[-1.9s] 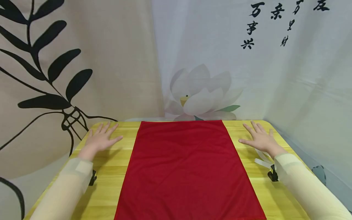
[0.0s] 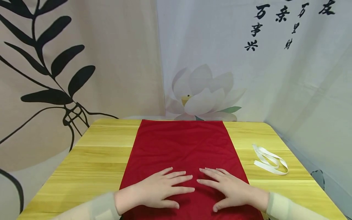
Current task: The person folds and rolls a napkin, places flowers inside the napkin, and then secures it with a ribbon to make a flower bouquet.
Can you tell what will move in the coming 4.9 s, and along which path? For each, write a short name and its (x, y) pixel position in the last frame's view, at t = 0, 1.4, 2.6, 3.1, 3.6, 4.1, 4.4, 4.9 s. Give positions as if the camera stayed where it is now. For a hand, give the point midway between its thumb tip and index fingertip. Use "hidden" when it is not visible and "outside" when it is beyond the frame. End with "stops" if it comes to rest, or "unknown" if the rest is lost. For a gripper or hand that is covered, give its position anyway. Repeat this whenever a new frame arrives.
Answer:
left hand: (183, 198) (175, 218) stops
right hand: (202, 195) (227, 215) (228, 204) (234, 201) (243, 203) (248, 201) (245, 197) (242, 189)

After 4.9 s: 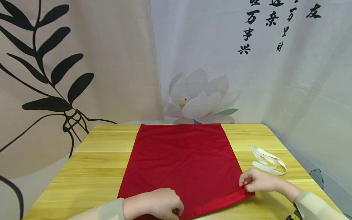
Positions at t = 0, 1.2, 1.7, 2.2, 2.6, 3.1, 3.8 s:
red cloth napkin: (184, 166) (181, 166) (180, 166) (180, 165) (179, 164) (178, 164) (175, 163)
left hand: (173, 219) (169, 216) (169, 213) (166, 208) (165, 204) (161, 200) (158, 194)
right hand: (241, 189) (226, 164) (220, 156) (214, 148) (211, 144) (205, 138) (198, 134)

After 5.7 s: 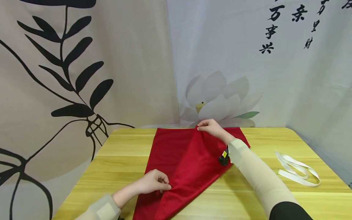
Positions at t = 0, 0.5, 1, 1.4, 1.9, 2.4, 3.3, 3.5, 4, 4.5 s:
red cloth napkin: (184, 164) (182, 162) (181, 162) (179, 161) (179, 160) (177, 159) (175, 158) stops
left hand: (165, 189) (160, 183) (158, 181) (157, 181) (155, 179) (152, 178) (147, 175) stops
right hand: (194, 129) (188, 125) (185, 125) (182, 125) (178, 124) (174, 124) (167, 126) (166, 125) (165, 126) (163, 126)

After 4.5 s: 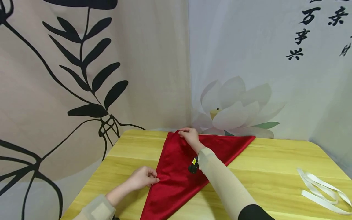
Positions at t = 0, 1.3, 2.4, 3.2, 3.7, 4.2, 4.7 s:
left hand: (156, 180) (153, 178) (150, 179) (150, 179) (148, 181) (144, 188) (146, 193)
right hand: (176, 131) (174, 132) (171, 134) (170, 135) (170, 135) (159, 161) (143, 216)

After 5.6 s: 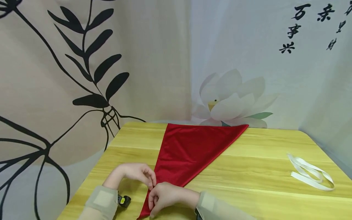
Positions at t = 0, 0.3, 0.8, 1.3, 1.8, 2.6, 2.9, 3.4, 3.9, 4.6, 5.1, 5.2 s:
left hand: (150, 186) (150, 186) (150, 187) (147, 191) (145, 195) (150, 189) (150, 187) (155, 186) (158, 185) (158, 189) stops
right hand: (148, 212) (148, 213) (149, 209) (153, 199) (155, 195) (154, 188) (154, 183) (161, 183) (167, 184) (170, 188) (171, 190) (171, 191)

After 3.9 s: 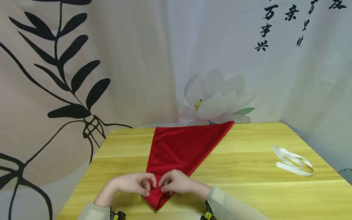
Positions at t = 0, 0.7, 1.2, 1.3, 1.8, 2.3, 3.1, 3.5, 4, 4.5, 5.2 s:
left hand: (149, 192) (148, 195) (149, 196) (149, 196) (147, 196) (145, 192) (145, 196) (144, 196) (145, 192) (154, 185) (159, 178)
right hand: (158, 189) (161, 193) (162, 195) (162, 196) (164, 196) (164, 197) (165, 196) (165, 197) (165, 198) (164, 199) (167, 193)

